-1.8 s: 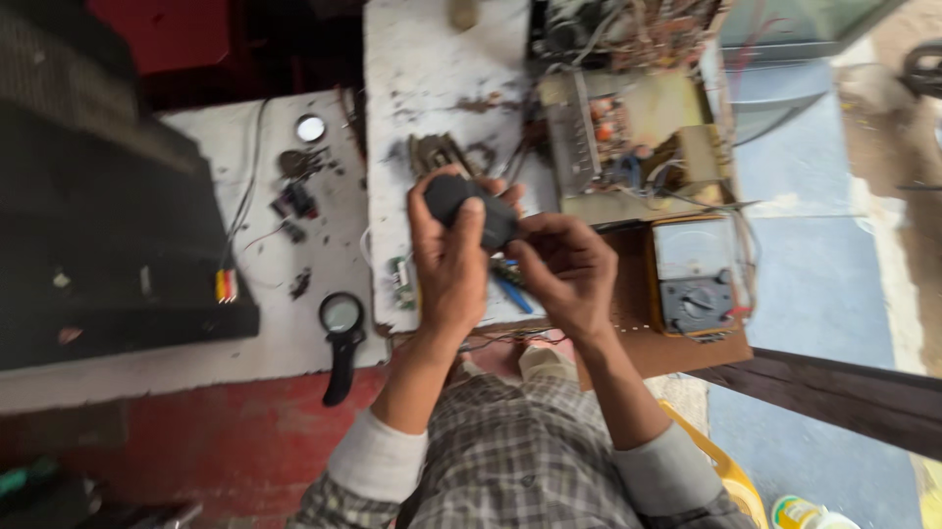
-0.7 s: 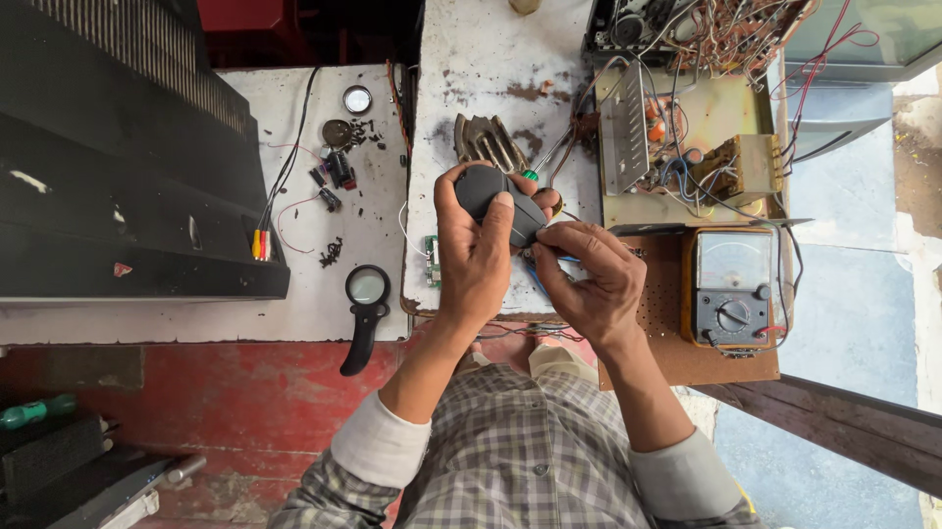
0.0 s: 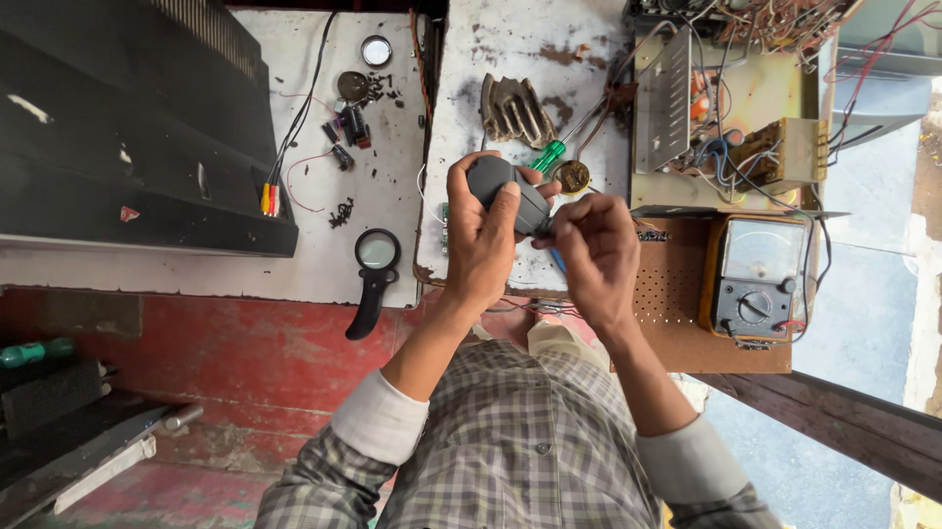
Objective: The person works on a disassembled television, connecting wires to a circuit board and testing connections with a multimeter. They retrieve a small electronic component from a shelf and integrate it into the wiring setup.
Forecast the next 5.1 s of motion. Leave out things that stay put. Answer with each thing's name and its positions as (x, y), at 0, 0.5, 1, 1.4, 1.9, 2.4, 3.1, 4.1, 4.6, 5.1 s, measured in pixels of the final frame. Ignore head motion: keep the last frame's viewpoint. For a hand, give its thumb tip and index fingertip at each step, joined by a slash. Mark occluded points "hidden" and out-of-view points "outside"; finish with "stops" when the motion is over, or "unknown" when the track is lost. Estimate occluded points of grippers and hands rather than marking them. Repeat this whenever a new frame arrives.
dark grey oval plastic casing: (508, 194) (435, 175) (495, 24) (504, 32) stops
small round black and silver component: (542, 240) (543, 235) (568, 272) (580, 195) (516, 185) (536, 237) hidden hidden (534, 236) (534, 236)
small green circuit board with white wires: (443, 223) (443, 223) (443, 223) (443, 223) (443, 223) (443, 223) (443, 223) (499, 216) (581, 276) (639, 338)
left hand: (513, 186)/(502, 157) (440, 160)/(423, 139) (502, 9)/outside (552, 114)/(553, 116) (509, 187)/(504, 194) (386, 206)/(385, 205) (403, 208)/(402, 210) (480, 246)/(492, 197) (558, 256)/(589, 272) (635, 312)/(646, 339)
right hand: (553, 227)/(557, 214) (560, 237)/(553, 228) (581, 269)/(573, 265) (592, 199)/(587, 191) (523, 189)/(521, 174) (541, 230)/(540, 218) (471, 173)/(505, 156) (512, 220)/(509, 203) (667, 298)/(689, 277) (679, 360)/(690, 343)

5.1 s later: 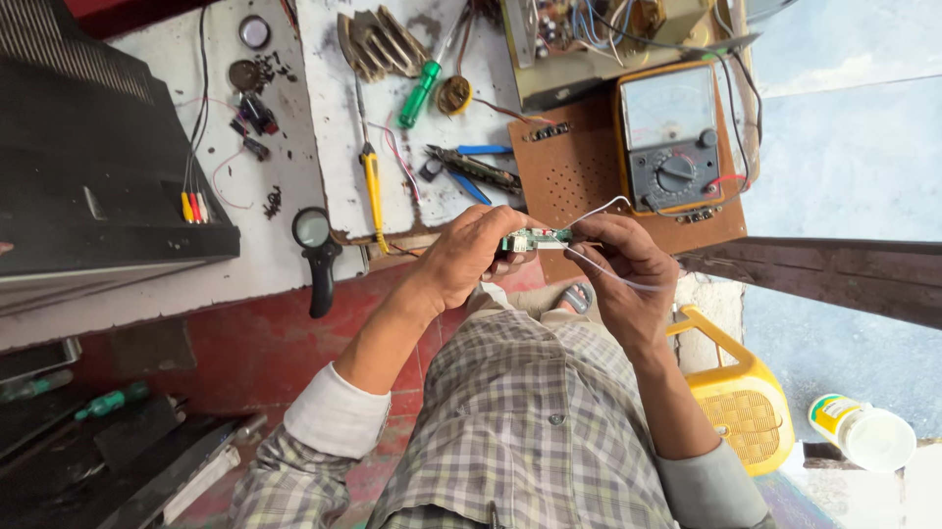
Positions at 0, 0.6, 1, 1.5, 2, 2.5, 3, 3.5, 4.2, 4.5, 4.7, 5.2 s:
small green circuit board with white wires: (536, 241) (555, 263) (521, 254) (449, 236) (437, 251) (441, 263) (467, 269) hidden hidden hidden hidden hidden
left hand: (516, 215)/(540, 240) (534, 240)/(561, 262) (498, 244)/(532, 241) (401, 219)/(438, 211) (357, 174)/(370, 163) (375, 185)/(385, 162) (400, 197)/(412, 184) (344, 181)/(358, 171) (376, 204)/(381, 209) (380, 202)/(382, 206) stops
right hand: (576, 252)/(580, 231) (630, 248)/(609, 238) (629, 212)/(603, 217) (508, 190)/(492, 180) (415, 204)/(408, 205) (423, 206)/(424, 233) (443, 209)/(443, 236) (496, 220)/(485, 171) (451, 231)/(431, 212) (424, 234)/(417, 224) (432, 210)/(429, 204) (420, 210)/(415, 201)

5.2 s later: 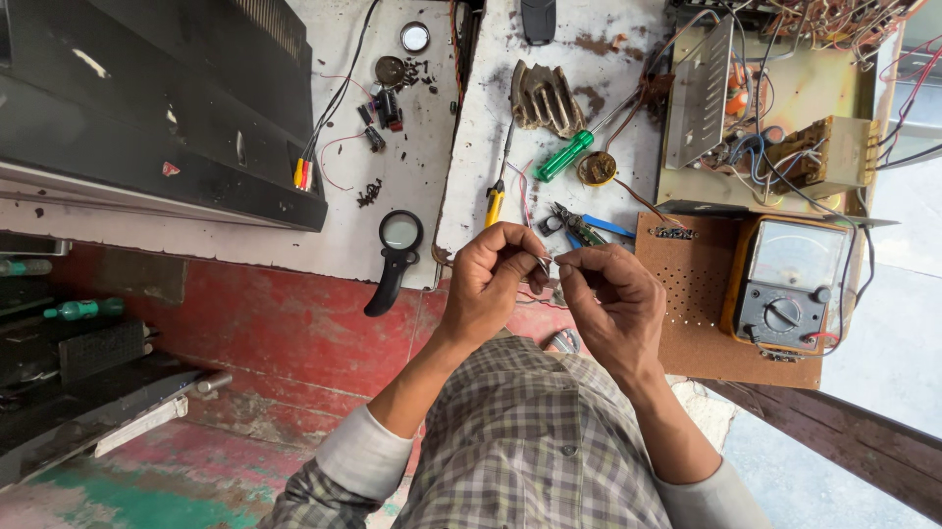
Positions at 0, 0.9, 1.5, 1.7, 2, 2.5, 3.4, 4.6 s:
small green circuit board with white wires: hidden (542, 280) (521, 259) (516, 261) (522, 262) (533, 259) (548, 251) (560, 276)
left hand: (533, 252)/(539, 252) (531, 253)/(535, 256) (534, 210)/(535, 214) (522, 194)/(524, 197) (481, 173)/(484, 174) (485, 213)/(488, 213) (491, 226)/(492, 220) (547, 260)/(553, 260)
right hand: (569, 271)/(565, 262) (564, 269)/(562, 263) (563, 263)/(561, 213) (538, 264)/(536, 240) (547, 254)/(543, 243) (571, 249)/(554, 247) (570, 243)/(565, 240) (565, 277)/(562, 259)

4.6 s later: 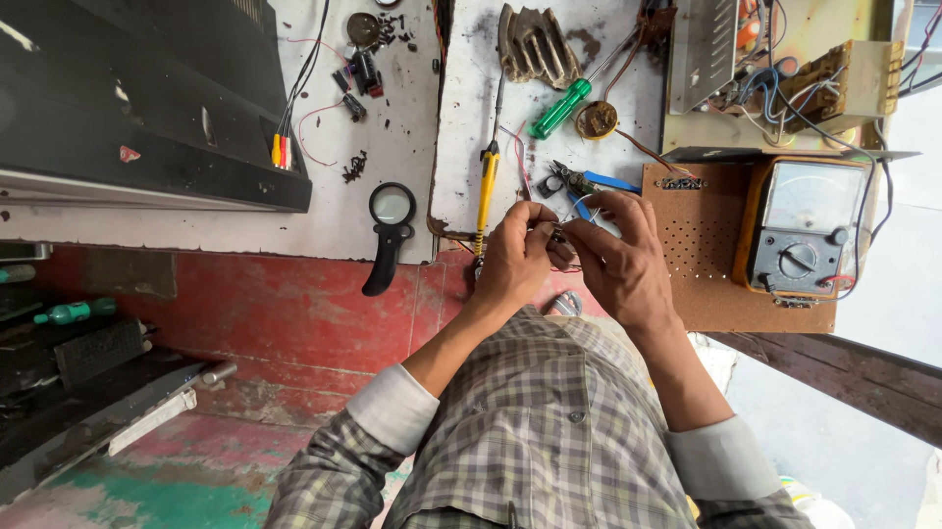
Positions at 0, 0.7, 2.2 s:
small green circuit board with white wires: (565, 240) (589, 240) (583, 246)
right hand: (571, 240)/(568, 222) (578, 232)/(582, 221) (595, 219)/(584, 202)

